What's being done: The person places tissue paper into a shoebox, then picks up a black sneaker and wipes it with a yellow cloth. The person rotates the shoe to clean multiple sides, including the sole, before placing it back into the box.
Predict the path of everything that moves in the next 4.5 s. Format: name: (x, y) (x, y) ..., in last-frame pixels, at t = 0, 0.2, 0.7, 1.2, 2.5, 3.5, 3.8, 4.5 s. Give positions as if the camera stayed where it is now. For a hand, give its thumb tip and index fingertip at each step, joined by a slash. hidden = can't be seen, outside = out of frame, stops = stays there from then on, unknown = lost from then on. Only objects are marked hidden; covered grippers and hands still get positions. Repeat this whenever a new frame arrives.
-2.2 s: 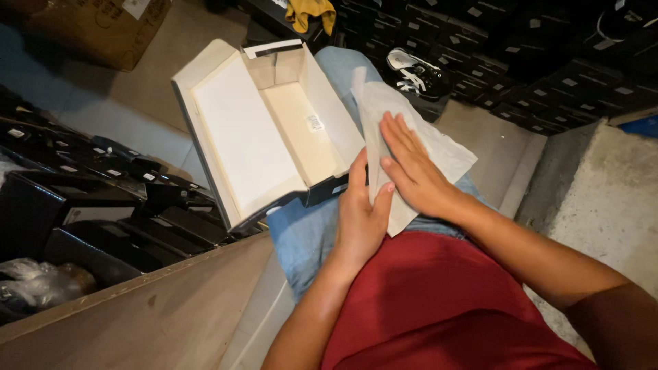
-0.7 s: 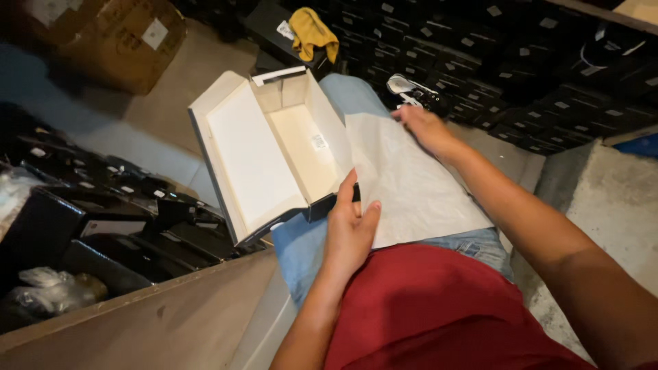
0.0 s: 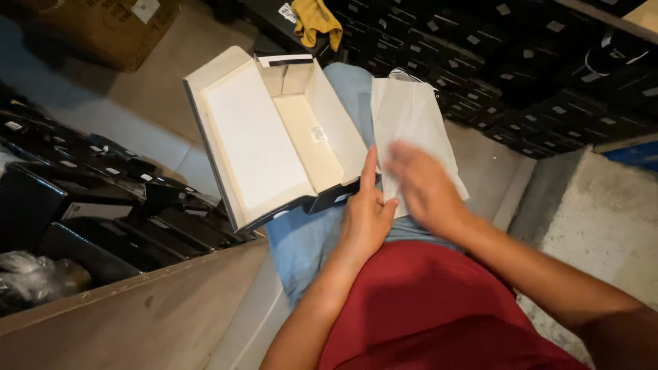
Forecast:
white tissue paper sheet: (414, 142) (413, 144) (413, 175) (412, 175) (378, 138) (395, 153) (399, 155) (390, 157)
left hand: (393, 208)/(371, 157) (393, 208)/(372, 152) (390, 210)/(374, 156) (402, 232)/(385, 171) (394, 213)/(398, 201) (398, 216)/(401, 202) (400, 211)/(403, 199) (401, 208)/(401, 187)
right hand: (405, 189)/(386, 170) (384, 174)/(367, 140) (369, 110)/(374, 76) (398, 204)/(383, 175) (402, 162)/(387, 145) (352, 115)/(344, 89) (371, 83)/(372, 75) (329, 107)/(319, 87)

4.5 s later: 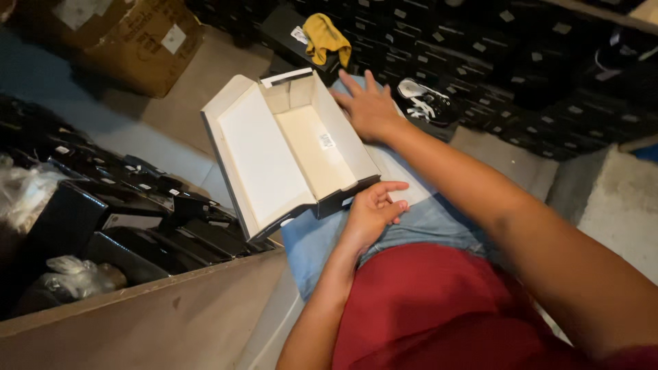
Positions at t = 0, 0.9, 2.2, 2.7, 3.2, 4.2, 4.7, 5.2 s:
white tissue paper sheet: (396, 159) (401, 130) (352, 170) (359, 168) (323, 164) (293, 174) stops
left hand: (411, 209)/(410, 188) (429, 203)/(416, 164) (290, 194)/(279, 177) (287, 195)/(272, 175) (214, 209)/(185, 183) (158, 228)/(127, 206) (155, 232)/(126, 210) (162, 230)/(130, 207)
right hand: (337, 115)/(328, 98) (435, 167)/(422, 158) (392, 117)/(386, 97) (441, 190)/(436, 201) (373, 151)/(364, 126) (453, 128)/(443, 116) (398, 108)/(390, 97) (482, 164)/(481, 178)

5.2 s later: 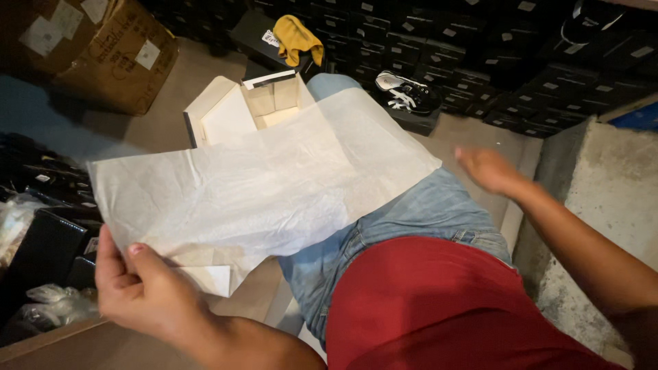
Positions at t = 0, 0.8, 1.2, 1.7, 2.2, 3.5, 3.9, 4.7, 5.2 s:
black shoebox with white interior: (257, 115) (257, 115) (257, 115) (257, 115) (257, 115) (257, 115) (257, 115) (258, 125) (270, 140)
white tissue paper sheet: (267, 187) (258, 188) (268, 188) (262, 190) (296, 180) (333, 171) (332, 172) (319, 183) (347, 189)
left hand: (140, 256)/(105, 238) (136, 255)/(104, 236) (140, 258)/(108, 236) (144, 256)/(113, 234) (184, 230)/(151, 215) (258, 202)/(239, 174) (256, 202)/(239, 175) (249, 212)/(233, 184) (269, 204)/(254, 174)
right hand: (459, 155)/(460, 168) (462, 181)/(462, 190) (358, 110)/(355, 91) (402, 123)/(406, 122) (387, 114)/(395, 114) (375, 109)/(377, 116) (432, 130)/(439, 128) (301, 100)/(292, 81) (316, 107)/(317, 80)

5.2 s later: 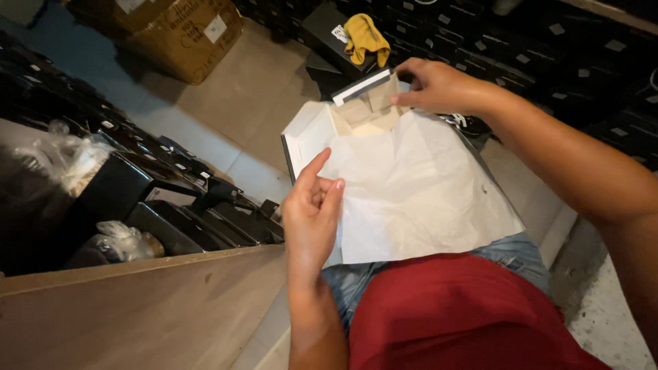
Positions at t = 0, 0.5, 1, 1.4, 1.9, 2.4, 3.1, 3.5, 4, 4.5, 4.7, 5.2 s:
black shoebox with white interior: (344, 128) (342, 124) (326, 141) (339, 168) (358, 168) (355, 166) (354, 166) (354, 166) (356, 164) stops
white tissue paper sheet: (416, 190) (417, 190) (420, 170) (408, 158) (415, 168) (421, 166) (413, 171) (413, 170) (416, 166) (421, 174) stops
left hand: (339, 189)/(329, 157) (340, 188)/(326, 155) (348, 185)/(332, 154) (491, 234)/(462, 165) (478, 215)/(428, 158) (477, 215)/(425, 168) (513, 246)/(474, 167) (475, 215)/(419, 157) (470, 211)/(419, 169) (464, 217)/(409, 179) (470, 231)/(420, 203) (456, 237)/(398, 225)
right hand: (393, 106)/(395, 80) (400, 108)/(399, 97) (413, 67)/(415, 46) (395, 73)/(395, 51) (397, 83)/(396, 48) (371, 162)/(359, 126) (372, 136)/(362, 132) (334, 137)/(328, 138) (396, 141)/(379, 149) (383, 146)/(357, 155) (381, 157)/(369, 146) (381, 162)/(376, 158)

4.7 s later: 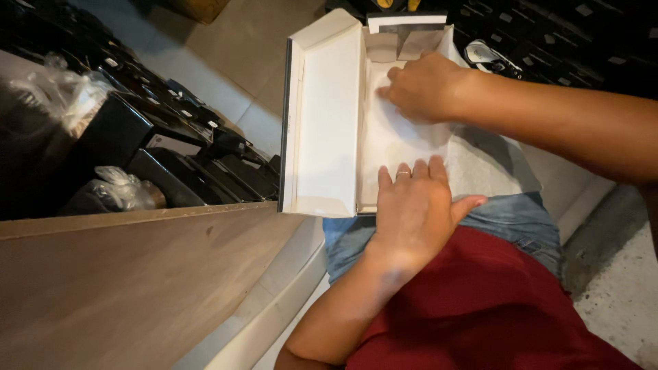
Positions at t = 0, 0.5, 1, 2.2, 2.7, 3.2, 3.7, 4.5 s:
black shoebox with white interior: (370, 119) (373, 118) (374, 116) (382, 114) (381, 113) (384, 111) (383, 109) (398, 113)
white tissue paper sheet: (440, 137) (443, 141) (442, 139) (452, 149) (452, 149) (455, 147) (453, 147) (461, 157)
left hand: (486, 205)/(435, 169) (470, 210)/(407, 191) (486, 202)/(431, 170) (467, 207)/(413, 213) (469, 205)/(415, 210) (470, 202)/(415, 212) (468, 204)/(411, 213) (466, 208)/(411, 196)
right hand: (397, 114)/(386, 101) (396, 120)/(392, 115) (397, 130)/(367, 130) (440, 102)/(448, 107) (424, 154)/(417, 122) (417, 89)/(408, 89) (431, 111)/(415, 119) (427, 127)/(439, 134)

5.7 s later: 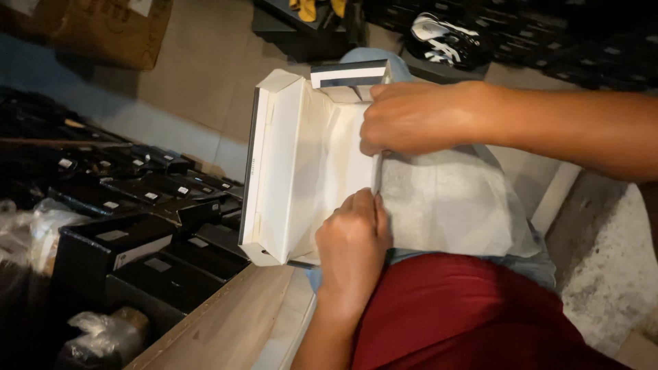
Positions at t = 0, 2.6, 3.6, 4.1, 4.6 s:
black shoebox with white interior: (324, 164) (314, 126) (261, 123) (158, 63) (108, 3)
white tissue paper sheet: (411, 190) (398, 114) (347, 89) (237, 11) outside
left hand: (377, 207)/(372, 218) (394, 174)/(382, 158) (332, 157)/(314, 153) (251, 82)/(244, 94) (213, 28)/(204, 39)
right hand: (390, 156)/(399, 155) (567, 47)/(506, 76) (482, 49)/(474, 43) (371, 20)/(364, 7) (314, 13)/outside

